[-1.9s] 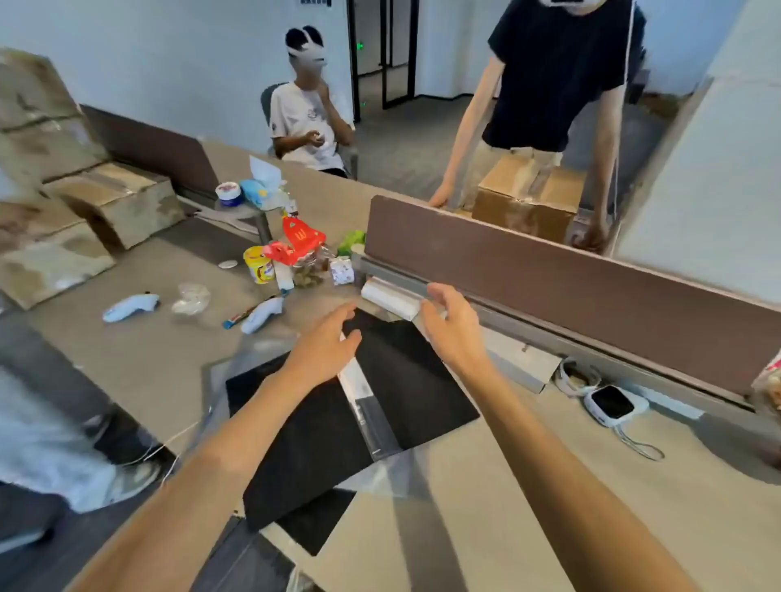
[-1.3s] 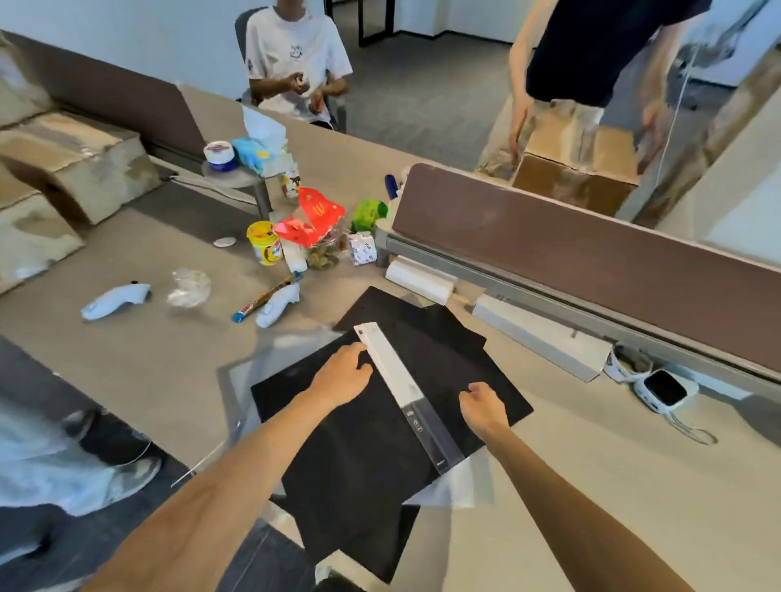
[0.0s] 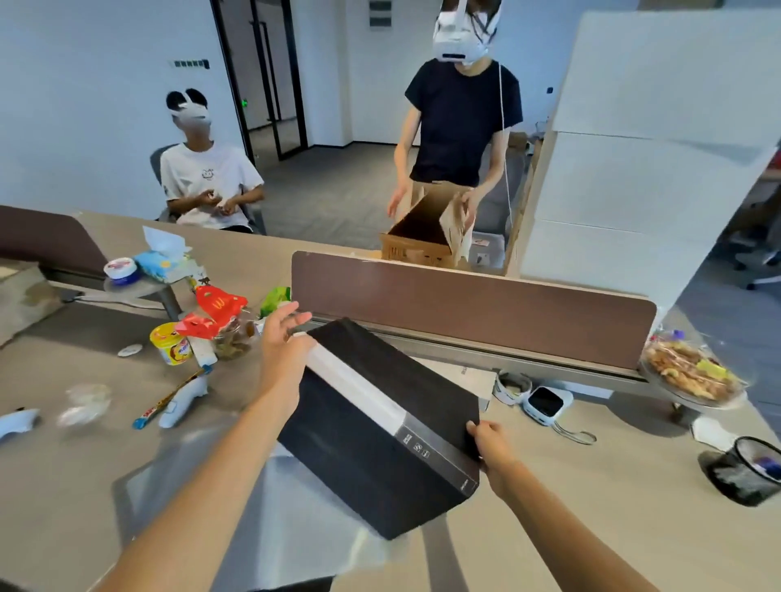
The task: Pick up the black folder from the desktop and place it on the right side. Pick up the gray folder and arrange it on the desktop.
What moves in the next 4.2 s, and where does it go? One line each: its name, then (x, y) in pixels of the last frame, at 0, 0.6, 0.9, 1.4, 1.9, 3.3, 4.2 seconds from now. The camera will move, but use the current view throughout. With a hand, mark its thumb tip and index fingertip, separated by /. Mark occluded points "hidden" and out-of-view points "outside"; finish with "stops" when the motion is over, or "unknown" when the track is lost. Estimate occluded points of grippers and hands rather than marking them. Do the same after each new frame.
black folder with white spine label: (384, 425) (454, 480) (444, 478) (428, 461) (509, 497) (564, 507) (564, 507)
translucent gray string-tie folder: (262, 513) (262, 513) (262, 513) (262, 513) (262, 513) (271, 499) (307, 434)
left hand: (311, 343)/(301, 304) (372, 475)/(360, 460) (406, 496)/(399, 501) (405, 468)/(398, 459) (458, 464)/(461, 453) (277, 508)/(282, 480) (266, 427)/(254, 408)
right hand: (471, 424)/(468, 427) (519, 512)/(520, 504) (499, 520)/(499, 513) (507, 502)/(511, 501) (581, 533)/(577, 535) (385, 482)/(386, 481) (392, 404)/(383, 392)

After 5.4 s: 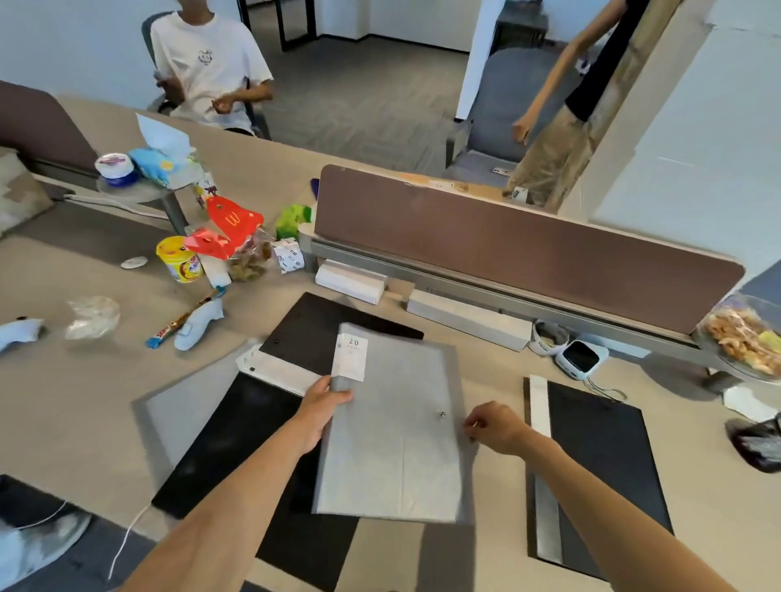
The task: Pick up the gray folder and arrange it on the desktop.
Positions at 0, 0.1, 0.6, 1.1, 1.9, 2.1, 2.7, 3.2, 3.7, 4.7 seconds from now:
translucent gray string-tie folder: (393, 427) (383, 429) (385, 413) (421, 431) (465, 455) (444, 450) (429, 440) (423, 441) (416, 438) (422, 445)
left hand: (354, 395)/(350, 385) (358, 400)/(352, 387) (401, 461)/(421, 426) (391, 479)/(441, 456) (421, 490)/(446, 453) (416, 491)/(433, 448) (400, 481)/(421, 442) stops
right hand: (472, 432)/(466, 432) (481, 437)/(475, 439) (494, 445)/(491, 453) (549, 463)/(544, 464) (481, 469)/(485, 470) (457, 466)/(455, 466) (479, 456)/(481, 460) (472, 498)/(459, 470) (466, 438)/(468, 438) (461, 465)/(461, 470)

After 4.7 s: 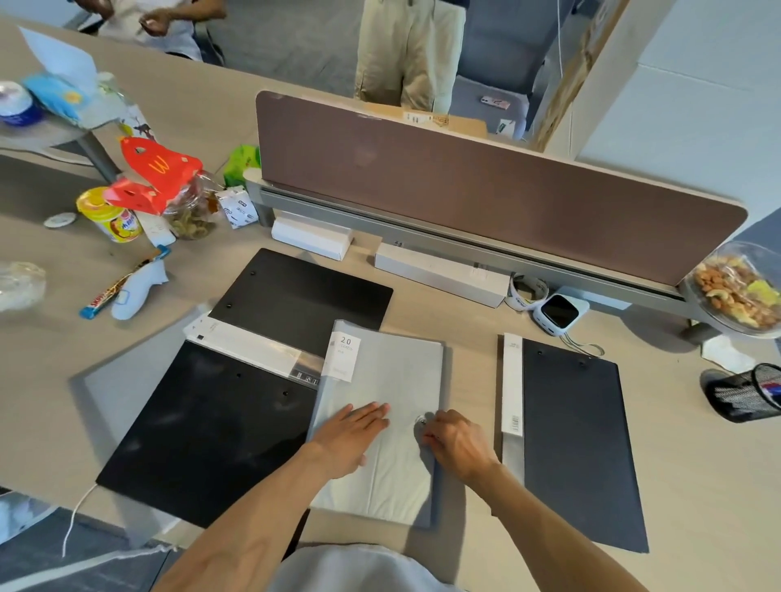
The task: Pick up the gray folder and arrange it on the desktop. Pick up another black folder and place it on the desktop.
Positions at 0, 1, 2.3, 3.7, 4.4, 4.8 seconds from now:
translucent gray string-tie folder: (378, 421) (383, 425) (574, 446) (569, 438) stops
black folder with white spine label: (254, 364) (254, 364) (254, 364) (283, 373) (331, 336) (360, 330)
left hand: (364, 449)/(389, 410) (353, 382)/(351, 366) (528, 414)/(522, 392) (204, 343)/(189, 327) (217, 258)/(206, 242) (244, 300)/(243, 293)
right hand: (427, 432)/(427, 435) (463, 431)/(450, 423) (630, 437)/(623, 431) (341, 369)/(352, 360) (424, 300)/(411, 303) (466, 347)/(465, 365)

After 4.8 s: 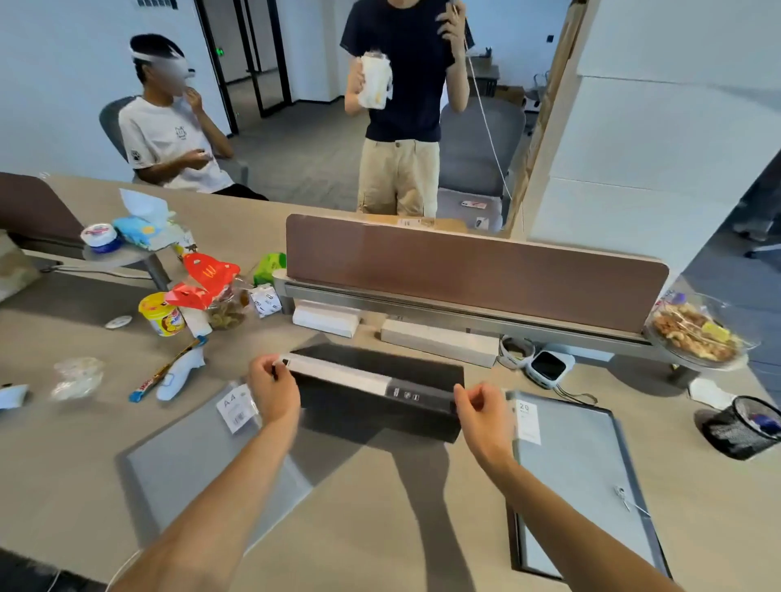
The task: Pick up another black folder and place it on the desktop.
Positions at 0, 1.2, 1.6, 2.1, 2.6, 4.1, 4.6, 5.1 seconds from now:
translucent gray string-tie folder: (583, 486) (583, 486) (583, 486) (583, 486) (583, 486) (465, 472) (479, 475) (531, 487)
black folder with white spine label: (372, 391) (343, 442) (355, 412) (399, 456) (448, 471) (470, 469) stops
left hand: (278, 364)/(277, 359) (277, 374)/(253, 373) (287, 343)/(288, 354) (355, 429)/(350, 399) (409, 434)/(414, 421) (435, 442)/(430, 427) (436, 448)/(432, 444) (499, 454)/(489, 458)
right hand: (459, 387)/(461, 403) (418, 410)/(429, 416) (397, 390)/(391, 401) (434, 457)/(456, 452) (481, 458)/(488, 451) (529, 479)/(533, 469) (543, 496)/(545, 496) (614, 498)/(610, 498)

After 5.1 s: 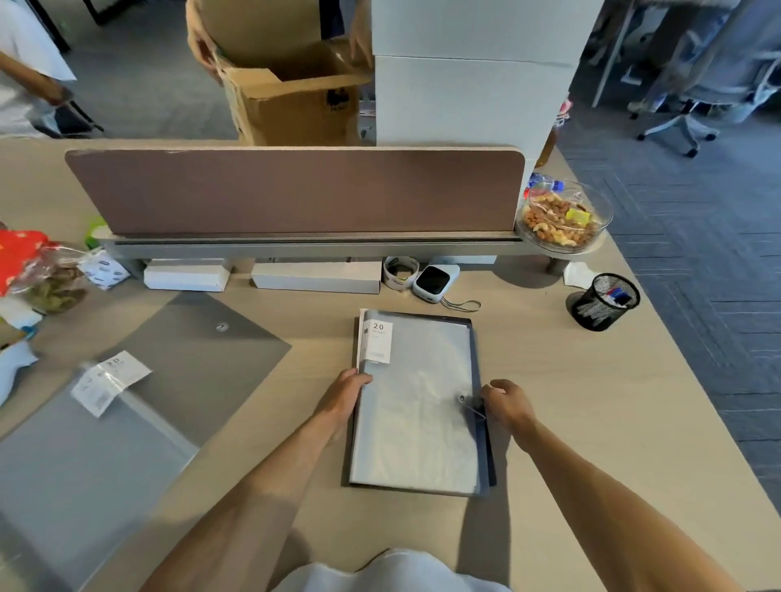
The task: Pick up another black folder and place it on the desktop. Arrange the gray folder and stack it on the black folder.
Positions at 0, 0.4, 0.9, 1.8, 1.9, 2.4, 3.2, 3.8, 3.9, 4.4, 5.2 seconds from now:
translucent gray string-tie folder: (134, 409) (134, 409) (154, 414) (163, 411) (168, 415) (193, 390) (214, 355) (186, 420) (185, 422) (191, 429) (195, 428)
left hand: (373, 383)/(371, 387) (303, 393)/(295, 371) (193, 456)/(176, 402) (144, 453)/(170, 398) (143, 453)/(174, 398) (145, 430)/(130, 395) (117, 398)/(111, 372) (162, 419)/(165, 383) (190, 430)/(193, 381) (191, 445)/(186, 386) (183, 440)/(185, 386)
right hand: (482, 396)/(482, 395) (360, 372)/(368, 360) (214, 420)/(235, 402) (239, 394)/(249, 396) (258, 395)/(264, 404) (266, 345)/(265, 322) (256, 348)/(252, 347) (235, 400)/(234, 408) (230, 402)/(227, 424) (187, 413)/(188, 427) (243, 413)/(241, 411)

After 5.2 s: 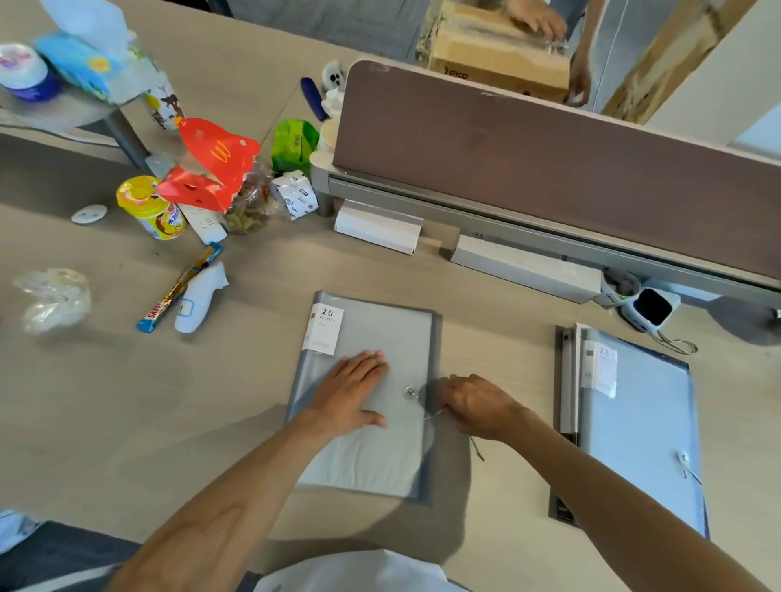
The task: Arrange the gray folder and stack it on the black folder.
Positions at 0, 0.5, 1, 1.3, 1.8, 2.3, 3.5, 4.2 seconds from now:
left hand: (387, 418)/(385, 357) (388, 416)/(386, 356) (386, 417)/(384, 356) (387, 417)/(385, 358) (387, 415)/(385, 357) (387, 415)/(386, 358) (388, 414)/(385, 358) (342, 390)/(293, 346)
right hand: (456, 410)/(448, 405) (427, 406)/(433, 416) (407, 397)/(404, 406) (408, 380)/(401, 386) (436, 401)/(434, 404) (427, 418)/(420, 404) (417, 399)/(424, 402) (441, 409)/(432, 394)

